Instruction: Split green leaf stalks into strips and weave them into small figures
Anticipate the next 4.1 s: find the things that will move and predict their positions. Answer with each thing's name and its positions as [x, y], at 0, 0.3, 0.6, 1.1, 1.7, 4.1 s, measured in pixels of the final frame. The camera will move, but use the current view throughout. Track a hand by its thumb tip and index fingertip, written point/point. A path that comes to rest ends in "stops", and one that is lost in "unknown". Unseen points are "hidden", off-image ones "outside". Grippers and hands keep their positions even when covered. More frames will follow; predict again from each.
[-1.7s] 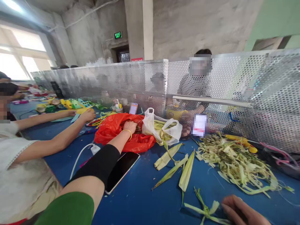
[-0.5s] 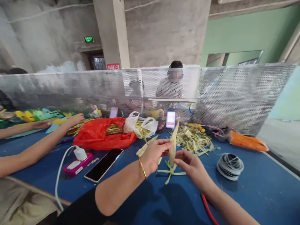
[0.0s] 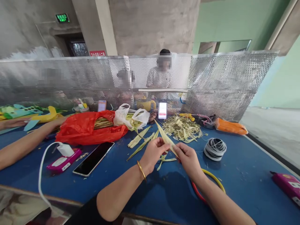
pale green husk leaf: [166, 139] [164, 141] [164, 142] [165, 138] [173, 142] [217, 152]
left hand: [172, 144]/[170, 145] [168, 142]/[166, 144] [169, 143]/[165, 145] [171, 141]/[168, 141] [179, 146]/[176, 147] [214, 155]/[210, 158]
right hand: [173, 146]/[175, 155] [170, 148]/[173, 152] [173, 145]/[176, 151] [174, 146]/[177, 151] [176, 148]/[178, 153] outside

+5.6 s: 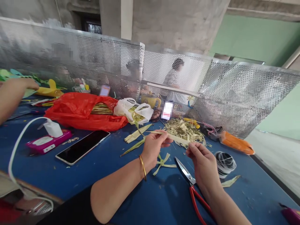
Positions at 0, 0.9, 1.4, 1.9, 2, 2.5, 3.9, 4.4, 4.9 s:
pale green husk leaf: [174, 138] [171, 140] [182, 150] [184, 151] [183, 152] [182, 156] [175, 137] stops
left hand: [170, 133]/[166, 133] [180, 145]/[173, 147] [186, 156]/[181, 159] [187, 161]/[181, 163] [187, 160]/[181, 161] [186, 155]/[185, 158] [181, 156]/[182, 143] [176, 147]/[183, 143] [180, 150]/[182, 146]
right hand: [191, 143]/[190, 148] [176, 156]/[173, 155] [183, 149]/[180, 146] [184, 148]/[182, 147] [183, 148]/[182, 149] [186, 146]/[184, 151] [184, 155]/[175, 151] [180, 154]/[173, 151] [179, 153]/[176, 154]

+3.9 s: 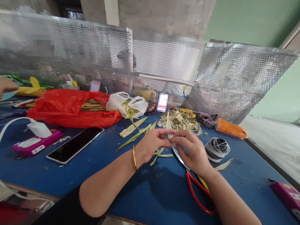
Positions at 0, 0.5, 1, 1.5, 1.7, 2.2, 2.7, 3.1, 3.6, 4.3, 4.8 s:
left hand: [175, 145]/[177, 132] [170, 137]/[177, 132] [174, 139]/[177, 135] [171, 137]/[164, 120] [172, 137]/[163, 122] [176, 138]/[173, 139] [175, 137]/[171, 138] stops
right hand: [178, 143]/[170, 141] [175, 143]/[168, 141] [174, 143]/[171, 143] [172, 141]/[171, 144] [172, 142]/[172, 145] [172, 143]/[176, 143] [172, 142]/[176, 138] [173, 143]/[170, 144] [174, 141]/[176, 142] [174, 140]/[177, 137] [174, 141]/[171, 141]

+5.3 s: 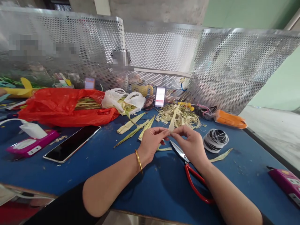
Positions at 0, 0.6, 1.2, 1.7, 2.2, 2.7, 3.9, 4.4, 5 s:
right hand: [173, 133]/[174, 136] [174, 134]/[169, 133] [172, 133]/[170, 135] [173, 132]/[172, 136] [174, 132]/[173, 136] [174, 132]/[175, 133] [173, 133]/[172, 136] [174, 133]/[175, 137] [173, 134]/[168, 134]

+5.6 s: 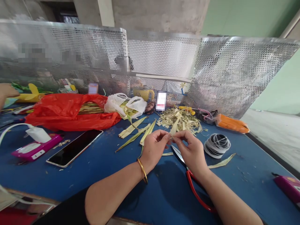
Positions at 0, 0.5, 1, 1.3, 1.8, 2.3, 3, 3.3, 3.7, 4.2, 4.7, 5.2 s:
pale green husk leaf: [173, 131] [172, 129] [173, 130] [174, 133] [171, 131] [171, 130] [174, 134] [173, 133] [177, 137] [178, 137] [178, 137] [169, 130]
red and yellow scissors: [189, 176] [189, 176] [189, 176] [189, 176] [189, 176] [189, 176] [189, 176] [189, 176] [189, 176] [189, 176] [189, 176] [197, 176]
left hand: [171, 135]/[171, 138] [172, 135]/[170, 139] [171, 135]/[171, 137] [172, 137]/[172, 138] [171, 135]/[168, 140] [172, 135]/[170, 138] [172, 136]/[173, 139] [172, 135]/[171, 138] [173, 136]/[172, 139] [176, 137]/[172, 139] [175, 137]/[172, 139] [170, 130]/[167, 133]
right hand: [175, 137]/[174, 140] [175, 138]/[172, 139] [175, 137]/[173, 139] [176, 137]/[176, 139] [173, 140]/[168, 139] [173, 139]/[171, 141] [176, 138]/[176, 139] [175, 137]/[176, 138] [171, 138]/[174, 142] [173, 137]/[173, 140] [173, 137]/[173, 139] [197, 169]/[193, 161]

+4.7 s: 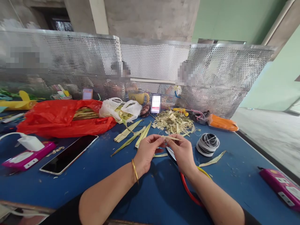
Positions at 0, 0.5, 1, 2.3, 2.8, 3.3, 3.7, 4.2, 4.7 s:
pale green husk leaf: [170, 138] [162, 132] [165, 123] [166, 127] [167, 127] [166, 128] [154, 122] [155, 131] [160, 136]
red and yellow scissors: [184, 177] [188, 173] [191, 171] [182, 147] [181, 147] [183, 147] [185, 163] [182, 179] [183, 179]
left hand: [167, 138]/[165, 140] [162, 132]/[160, 135] [166, 123]/[163, 125] [165, 127]/[166, 128] [166, 128]/[167, 129] [163, 123]/[164, 125] [151, 121]/[152, 121] [156, 132]/[156, 133] [164, 136]/[161, 140]
right hand: [165, 138]/[166, 140] [189, 167]/[185, 160] [203, 181]/[190, 161] [176, 151]/[176, 142] [175, 150]/[173, 149] [177, 147]/[177, 141] [186, 167]/[186, 159] [187, 184]/[185, 175] [190, 167]/[185, 167]

